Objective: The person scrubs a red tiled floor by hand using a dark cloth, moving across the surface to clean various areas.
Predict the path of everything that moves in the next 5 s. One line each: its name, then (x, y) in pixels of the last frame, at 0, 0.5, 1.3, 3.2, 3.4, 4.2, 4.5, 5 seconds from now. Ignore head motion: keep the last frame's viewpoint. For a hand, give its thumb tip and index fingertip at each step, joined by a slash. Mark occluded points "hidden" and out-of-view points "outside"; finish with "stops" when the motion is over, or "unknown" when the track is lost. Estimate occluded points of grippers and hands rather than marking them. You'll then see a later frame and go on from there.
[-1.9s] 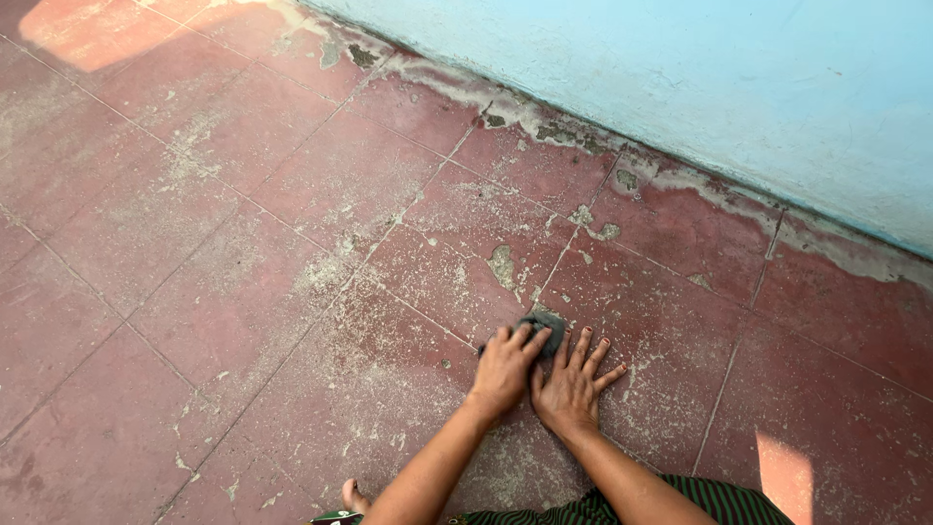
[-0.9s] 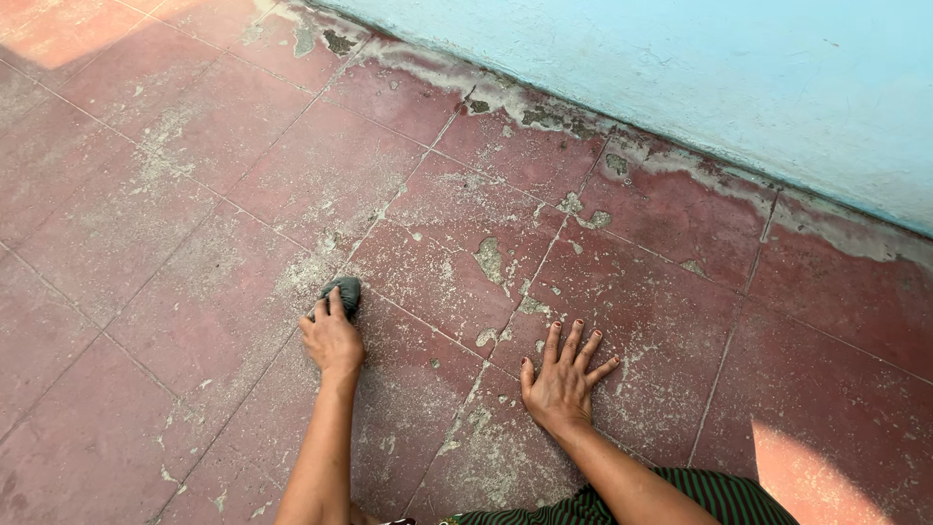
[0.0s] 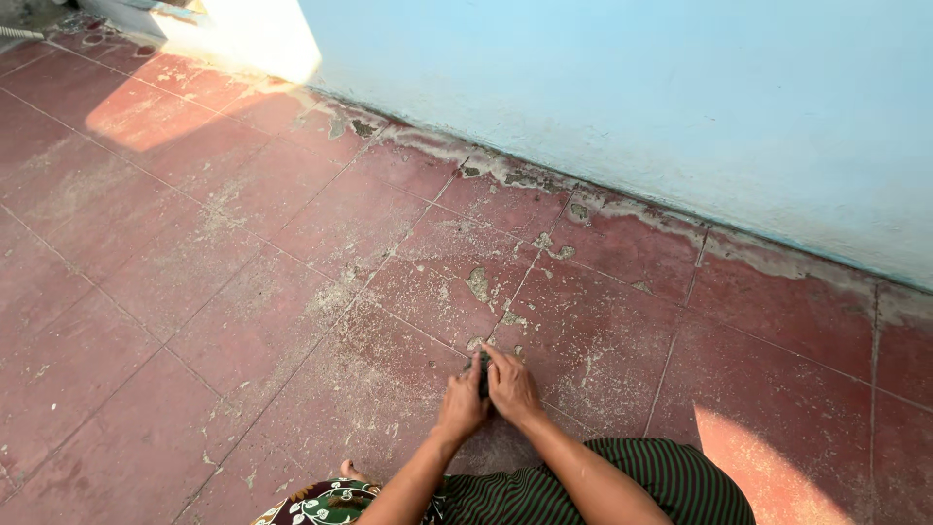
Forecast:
dark gray cloth: (483, 372) (504, 330) (597, 315) (579, 322) (525, 340) (439, 374) (596, 306) (479, 342)
left hand: (470, 398)/(463, 353) (450, 417)/(448, 377) (449, 433)/(447, 382) (445, 442)/(437, 380) (446, 441)/(437, 380) (444, 438)/(435, 381) stops
right hand: (495, 364)/(495, 345) (507, 362)/(508, 352) (577, 339)/(576, 323) (571, 338)/(570, 320) (524, 371)/(521, 353) (467, 389)/(450, 385) (576, 314)/(590, 311) (497, 348)/(490, 344)

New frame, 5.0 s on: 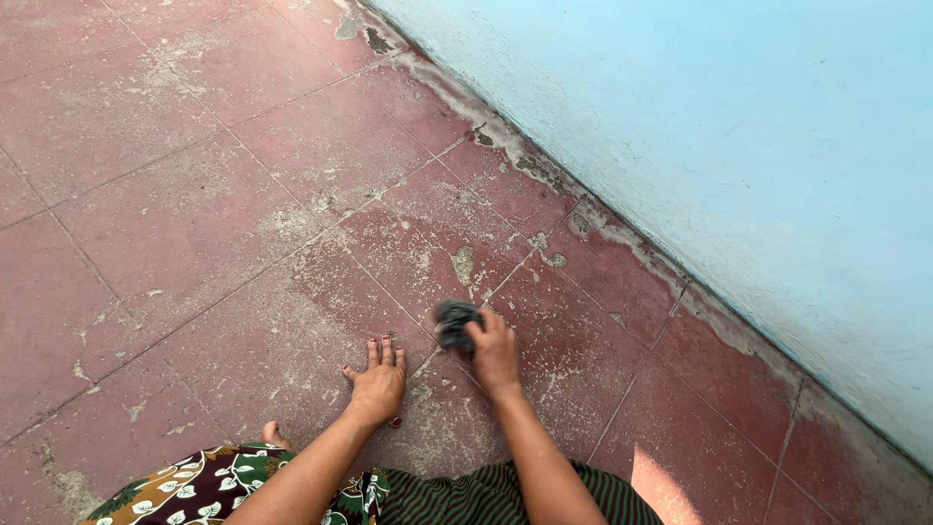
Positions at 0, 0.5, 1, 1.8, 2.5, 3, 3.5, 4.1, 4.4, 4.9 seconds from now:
dark gray cloth: (458, 324) (435, 315) (619, 319) (651, 297) (575, 224) (504, 233) (622, 285) (505, 316) (601, 362) (562, 377)
left hand: (392, 407)/(400, 349) (396, 395)/(402, 349) (421, 407)/(413, 336) (418, 407)/(415, 337) (411, 395)/(418, 334) (417, 402)/(420, 335) (414, 402)/(420, 335) (418, 409)/(419, 337) (417, 400)/(420, 336) (417, 388)/(412, 349)
right hand: (475, 336)/(469, 329) (449, 352)/(432, 343) (577, 331)/(590, 315) (649, 302)/(665, 314) (571, 236)/(580, 242) (499, 238)/(497, 250) (614, 293)/(620, 299) (532, 344)/(517, 322) (579, 374)/(588, 371) (544, 396)/(552, 389)

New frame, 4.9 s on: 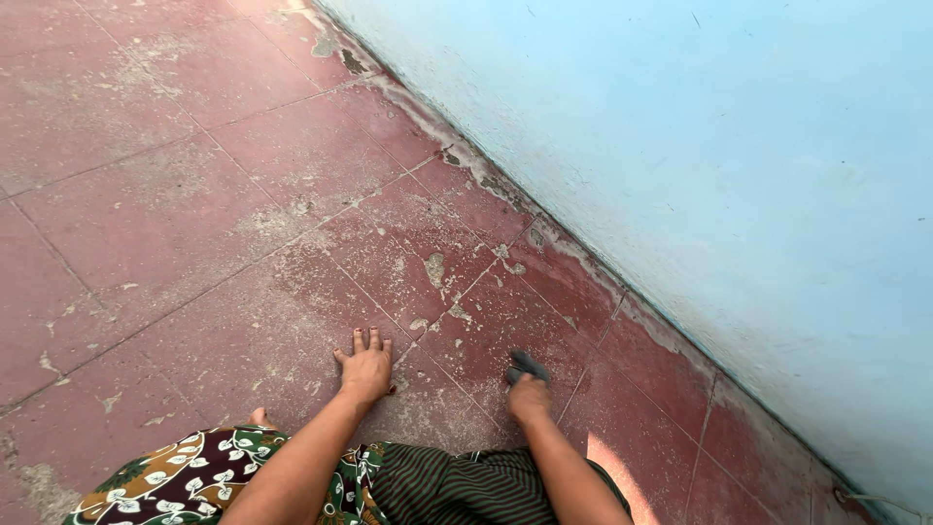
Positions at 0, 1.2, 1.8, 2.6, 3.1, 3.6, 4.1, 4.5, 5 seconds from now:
dark gray cloth: (525, 366) (513, 314) (515, 310) (456, 315) (527, 311) (516, 310) (450, 309) (415, 315) (499, 312)
left hand: (394, 375)/(389, 340) (378, 371)/(389, 340) (382, 387)/(382, 340) (392, 394)/(390, 339) (379, 380)/(394, 337) (381, 381)/(395, 336) (383, 405)/(393, 337) stops
right hand: (509, 384)/(515, 378) (505, 329)/(509, 327) (509, 318)/(513, 328) (464, 336)/(456, 325) (519, 315)/(520, 328) (514, 323)/(520, 317) (468, 320)/(471, 320) (441, 345)/(428, 318) (492, 328)/(497, 316)

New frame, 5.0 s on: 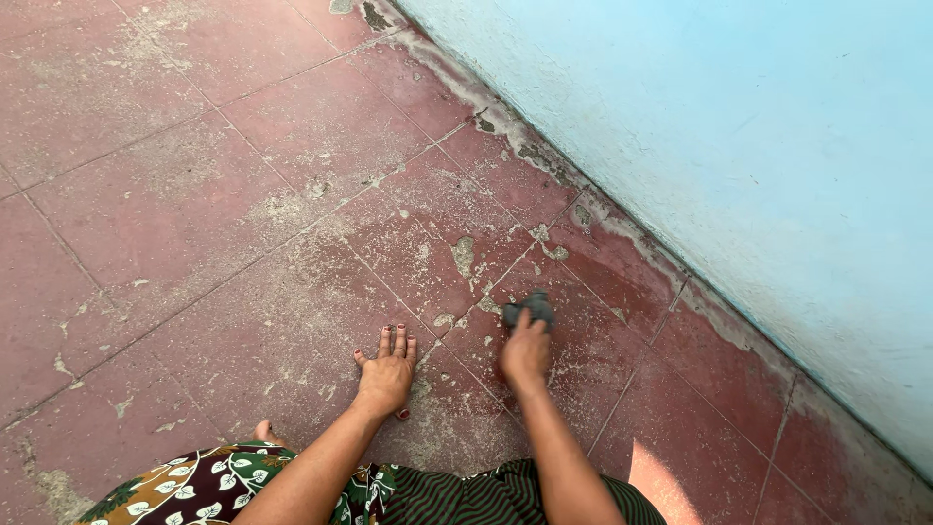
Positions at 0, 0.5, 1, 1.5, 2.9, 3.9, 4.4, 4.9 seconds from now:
dark gray cloth: (529, 309) (566, 322) (510, 313) (552, 312) (472, 308) (555, 312) (456, 310) (414, 315)
left hand: (398, 404)/(413, 335) (399, 405)/(413, 333) (398, 410)/(411, 336) (397, 384)/(411, 334) (396, 389)/(412, 332) (397, 394)/(414, 334) (396, 398)/(410, 335) (398, 390)/(412, 331)
right hand: (521, 328)/(527, 313) (552, 343)/(567, 328) (515, 347)/(511, 322) (535, 325)/(544, 306) (469, 342)/(462, 309) (551, 337)/(550, 310) (477, 340)/(460, 307) (438, 349)/(419, 317)

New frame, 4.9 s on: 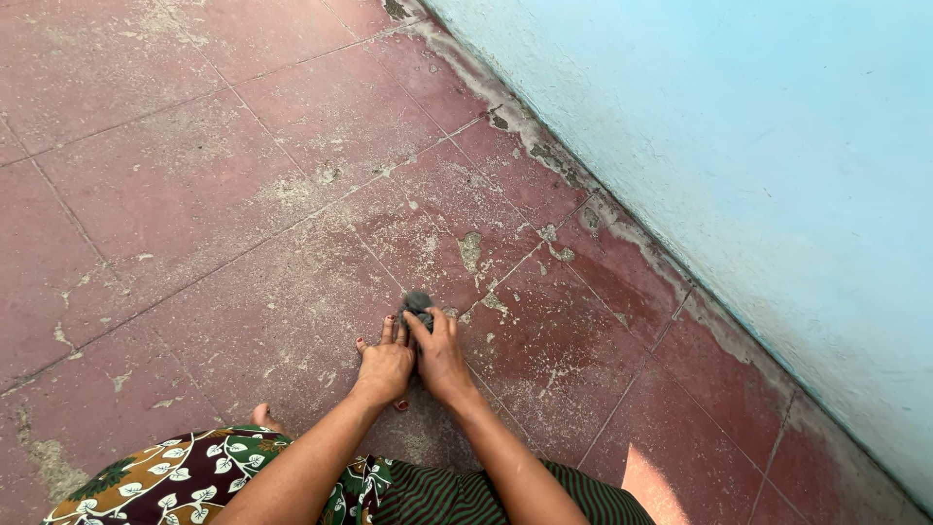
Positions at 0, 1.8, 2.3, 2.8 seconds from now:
dark gray cloth: (418, 309) (539, 305) (565, 342) (502, 348)
right hand: (440, 345)/(423, 311) (523, 308)/(540, 309) (555, 364)/(564, 332) (511, 387)/(511, 345)

